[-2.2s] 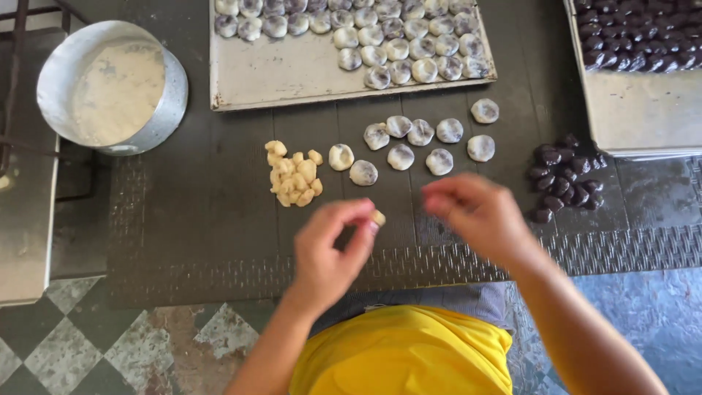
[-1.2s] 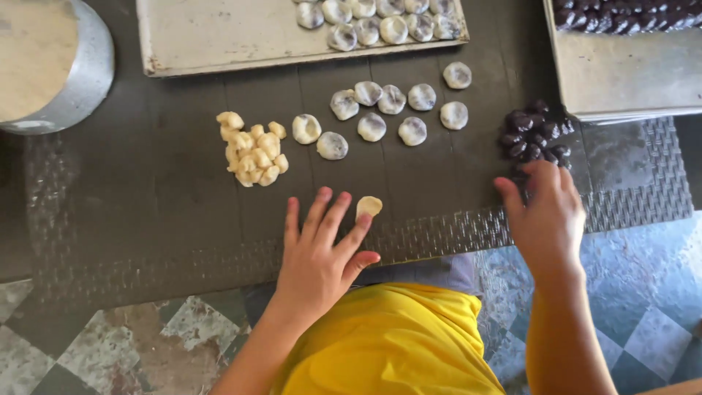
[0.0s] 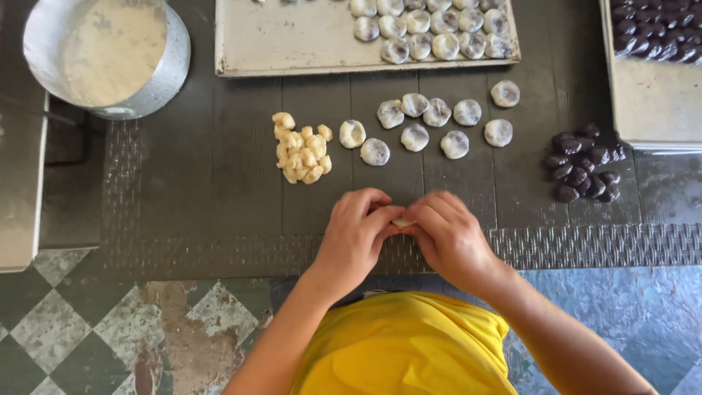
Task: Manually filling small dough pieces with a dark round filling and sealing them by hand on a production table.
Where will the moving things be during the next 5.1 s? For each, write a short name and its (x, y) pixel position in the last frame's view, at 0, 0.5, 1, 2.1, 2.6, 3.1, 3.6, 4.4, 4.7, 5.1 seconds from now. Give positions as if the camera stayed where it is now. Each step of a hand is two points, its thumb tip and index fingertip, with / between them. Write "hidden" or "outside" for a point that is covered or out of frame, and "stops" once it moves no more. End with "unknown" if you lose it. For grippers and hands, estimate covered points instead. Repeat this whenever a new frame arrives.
dough piece for a dumpling: (403, 222) (410, 204) (394, 210) hidden (402, 187) hidden hidden hidden hidden outside
pale filled dumpling: (352, 134) (352, 134) (352, 134) (352, 134) (352, 134) (358, 137) (404, 202) (332, 55) (311, 12) hidden
filled dumpling: (498, 133) (498, 133) (498, 133) (498, 133) (498, 133) (498, 133) (497, 141) (338, 7) (339, 14) (337, 8)
filled dumpling: (505, 93) (505, 93) (505, 93) (505, 93) (505, 93) (524, 98) (525, 128) (426, 59) (391, 35) outside
left hand: (401, 227)/(401, 214) (411, 214)/(404, 195) (394, 214)/(393, 213) (402, 225)/(397, 221) (403, 190)/(409, 160) (358, 139)/(350, 131) (399, 202)/(398, 173) outside (315, 8)/outside (316, 10)/outside
right hand: (400, 223)/(403, 220) (414, 207)/(411, 200) (402, 213)/(393, 194) (428, 208)/(418, 196) (514, 101)/(516, 87) (525, 95)/(518, 82) (500, 142)/(510, 136) (335, 4)/outside (336, 9)/outside (336, 7)/outside

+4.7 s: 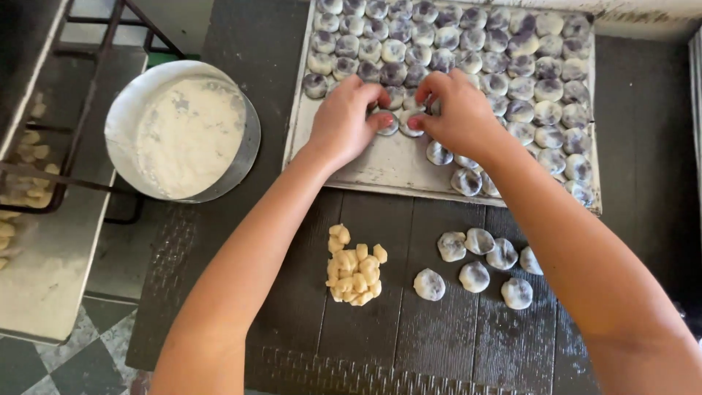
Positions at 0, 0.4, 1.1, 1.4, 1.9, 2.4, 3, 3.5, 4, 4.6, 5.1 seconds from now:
dough piece for a dumpling: hidden (382, 124) (384, 132) (385, 135) stops
filled dumpling: (429, 284) (429, 284) (429, 284) (429, 284) (438, 293) hidden hidden hidden (384, 169) stops
filled dumpling: (479, 240) (479, 240) (479, 240) (479, 240) (479, 240) (484, 244) (412, 177) hidden hidden (412, 170) (412, 170)
filled dumpling: (501, 253) (501, 253) (501, 253) (501, 253) (501, 253) (500, 260) (439, 177) (432, 174) stops
filled dumpling: (531, 260) (531, 260) (533, 263) (534, 264) (536, 266) (526, 255) (460, 164) hidden hidden (492, 225) (546, 298)
filled dumpling: (473, 182) (420, 134) (416, 144) stops
left hand: (391, 119)/(386, 103) (396, 136)/(394, 90) (408, 159)/(394, 115) (405, 155)/(406, 118) (443, 307)/(445, 282) (488, 255)/(483, 229) (420, 182)/(417, 163) (410, 156)/(411, 143) (398, 171)/(392, 155) (450, 244)/(449, 225) (487, 292)/(477, 266)
right hand: (412, 122)/(420, 101) (420, 145)/(413, 108) (403, 152)/(407, 110) (429, 156)/(433, 110) (530, 280)/(545, 260) (501, 276)/(513, 250) (435, 183)/(439, 161) (439, 164)/(448, 154) (418, 175)/(432, 160) (488, 230)/(492, 208) (517, 308)/(521, 296)

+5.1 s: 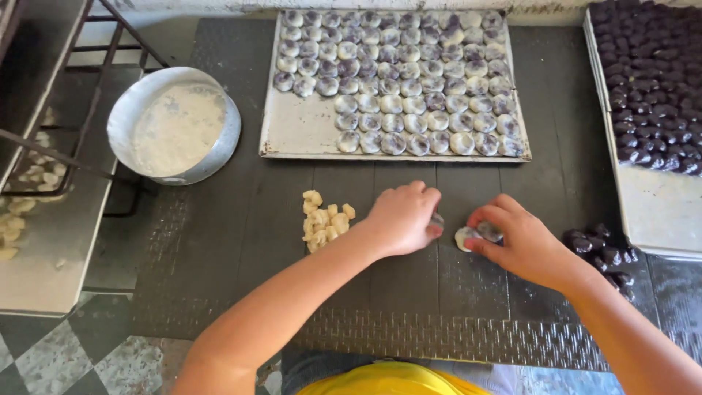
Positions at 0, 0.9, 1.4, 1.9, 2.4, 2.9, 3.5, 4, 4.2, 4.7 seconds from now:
filled dumpling: (489, 230) (376, 155) (322, 119) stops
filled dumpling: (435, 223) (306, 104) stops
filled dumpling: (468, 238) (324, 102) stops
dough piece for a dumpling: hidden hidden hidden hidden hidden (332, 233) (449, 283) (426, 284) (423, 290) (427, 286)
heap of dark filling balls: (603, 255) (603, 255) (603, 255) (603, 255) (603, 255) (603, 255) (603, 255) (603, 255) (603, 255) (585, 255)
left hand: (439, 231)/(430, 211) (306, 98)/(303, 89) (307, 121)/(305, 109) (313, 121)/(307, 86) (313, 183)/(328, 171) (330, 239)/(336, 223) (394, 253)/(396, 246) (429, 328)/(424, 280) (428, 320)/(419, 272) (425, 326)/(421, 283)
right hand: (466, 242)/(470, 233) (324, 105)/(333, 84) (317, 122)/(319, 104) (317, 110)/(314, 80) (341, 140)/(339, 106) (425, 292)/(423, 279) (451, 292)/(455, 263) (422, 317)/(421, 287) (421, 317)/(420, 275) (574, 242)/(618, 215)

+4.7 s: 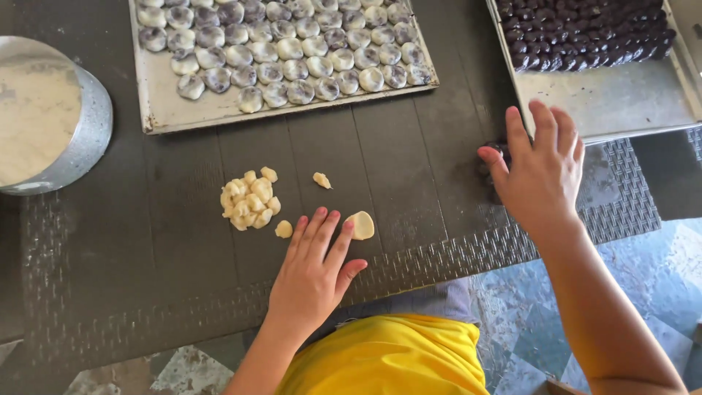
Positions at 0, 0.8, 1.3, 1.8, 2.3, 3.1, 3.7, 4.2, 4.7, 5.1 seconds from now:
dough piece for a dumpling: (360, 225) (359, 225) (359, 226) (358, 225) (358, 226) (362, 237) (363, 236) (361, 238) (361, 238) (361, 183)
dark filling ball: hidden hidden (483, 171) (490, 155) hidden hidden (364, 239) hidden hidden hidden
heap of dark filling balls: (496, 159) (473, 158) (474, 186) stops
left hand: (366, 264)/(353, 224) (364, 265)/(352, 228) (369, 270)/(361, 226) (373, 274)/(368, 227) (362, 244)/(354, 220) (363, 243)/(364, 229) (363, 240)/(354, 228) (347, 243)/(356, 233) (284, 239)/(272, 227) (295, 235)/(287, 230)
right hand: (484, 149)/(515, 112) (455, 162)/(478, 138) (485, 182)/(477, 167) (488, 160)/(489, 145) (461, 165)/(462, 152) (369, 240)/(365, 224) (369, 250)/(362, 230) (362, 236)/(359, 227) (353, 242)/(349, 211) (365, 196)/(372, 202)

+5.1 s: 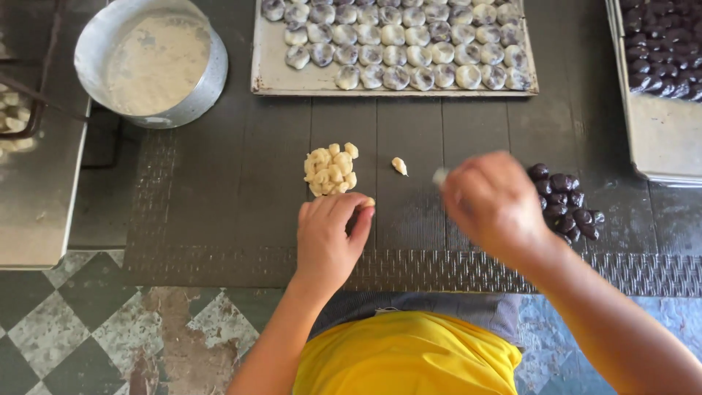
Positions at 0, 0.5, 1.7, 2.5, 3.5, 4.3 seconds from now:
dough piece for a dumpling: (442, 177) (450, 133) stops
dough piece for a dumpling: (367, 202) hidden (411, 225) (424, 225) (409, 232) (440, 186)
dark filling ball: (504, 194) (504, 194) (407, 232) hidden hidden hidden
left hand: (372, 210)/(367, 204) (401, 244)/(402, 217) (403, 223)/(401, 223) (428, 237)/(422, 219) (376, 216)/(389, 208) (406, 173)/(403, 169)
right hand: (449, 188)/(456, 195) (405, 242)/(401, 232) (422, 247)/(413, 243) (429, 233)/(427, 224) (406, 235)/(412, 204) (449, 199)/(447, 196)

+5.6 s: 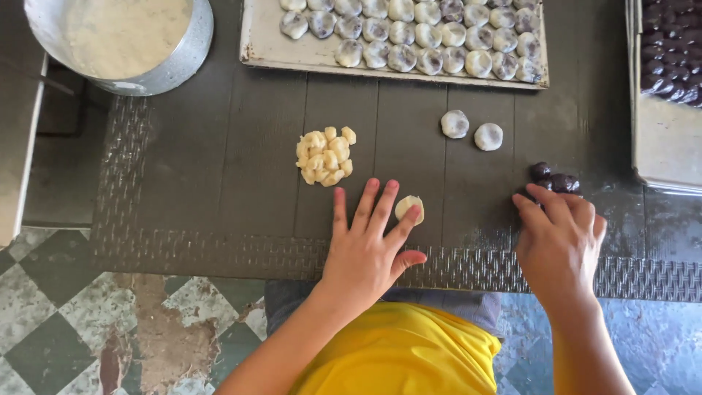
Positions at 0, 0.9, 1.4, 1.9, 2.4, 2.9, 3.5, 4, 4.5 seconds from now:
dough piece for a dumpling: (409, 210) (421, 215) (424, 238) (418, 223) (401, 221) (395, 222) (401, 121) stops
dough piece for a dumpling: hidden hidden hidden hidden hidden (325, 153) (347, 174) (411, 217) (410, 222)
dark filling ball: (524, 200) (467, 224) (428, 241) hidden hidden hidden hidden hidden hidden
left hand: (427, 259)/(422, 207) (412, 222)/(414, 212) (425, 244)/(427, 227) (430, 248)/(424, 214) (395, 225)/(400, 214) (320, 168)/(332, 159) (350, 186)/(351, 174) (418, 274)/(410, 216) (415, 260)/(409, 215)
right hand: (534, 222)/(518, 198) (417, 219)/(424, 211) (431, 244)/(430, 226) (422, 222)/(418, 217) (407, 227)/(402, 209) (391, 231)/(400, 198) (401, 172)/(412, 162) (415, 260)/(413, 223) (533, 241)/(569, 222)

